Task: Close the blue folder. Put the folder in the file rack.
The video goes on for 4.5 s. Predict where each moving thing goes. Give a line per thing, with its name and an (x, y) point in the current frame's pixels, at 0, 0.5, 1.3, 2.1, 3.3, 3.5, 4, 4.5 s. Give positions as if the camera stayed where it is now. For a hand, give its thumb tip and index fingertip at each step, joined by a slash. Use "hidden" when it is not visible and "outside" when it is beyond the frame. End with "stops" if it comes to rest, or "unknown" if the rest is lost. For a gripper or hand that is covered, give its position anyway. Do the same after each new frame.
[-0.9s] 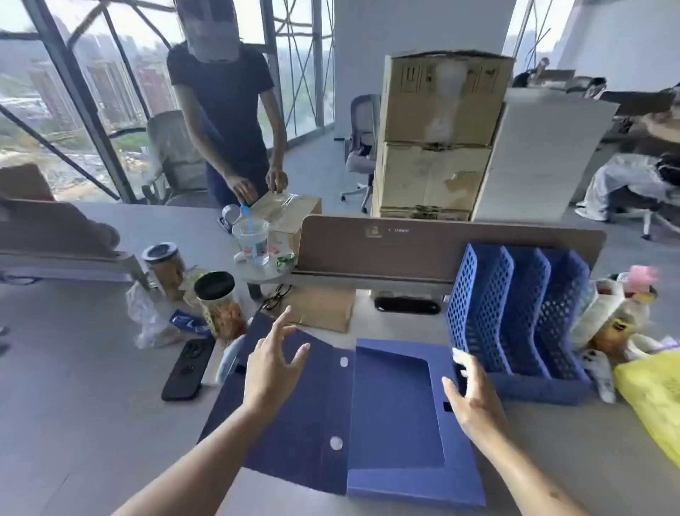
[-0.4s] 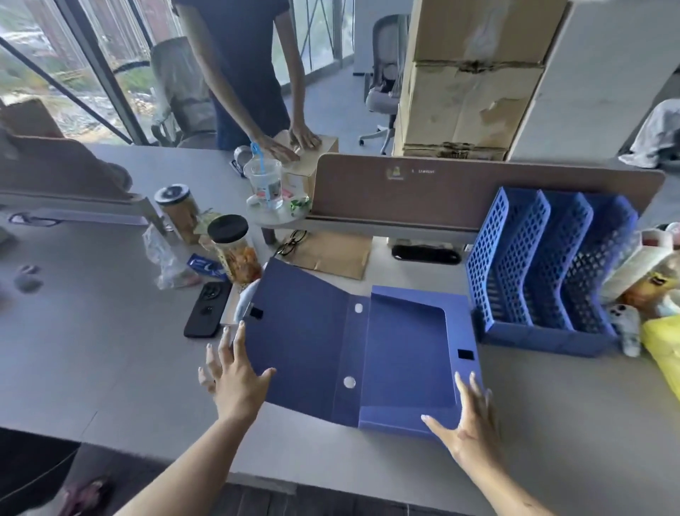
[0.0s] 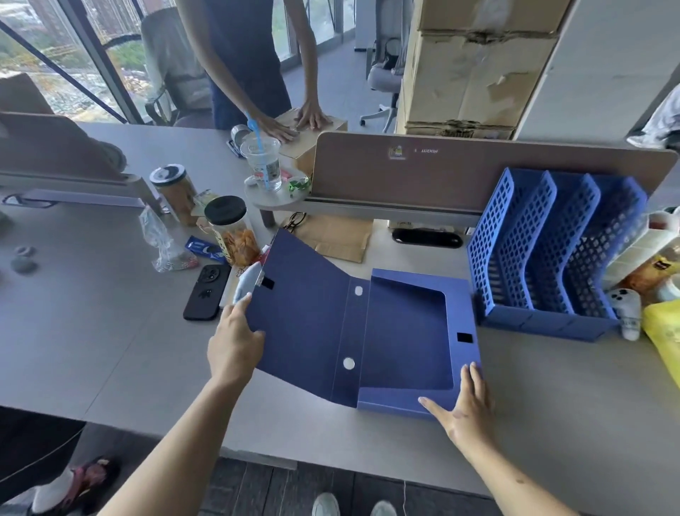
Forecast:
blue box folder: (395, 340) (390, 340) (416, 332) (416, 343) (416, 347) (410, 341) (439, 284) (572, 290)
left hand: (255, 334)/(247, 294) (338, 285)/(343, 277) (415, 338)/(376, 310) (424, 356)/(386, 320) (402, 336)/(372, 301) (401, 338)/(369, 299) (417, 299)/(389, 241) (537, 267)/(492, 221)
right hand: (421, 396)/(468, 367) (377, 306)/(383, 274) (455, 365)/(465, 323) (451, 383)/(471, 356) (471, 340)/(472, 349) (462, 334)/(474, 344) (484, 276)/(493, 269) (606, 275)/(652, 258)

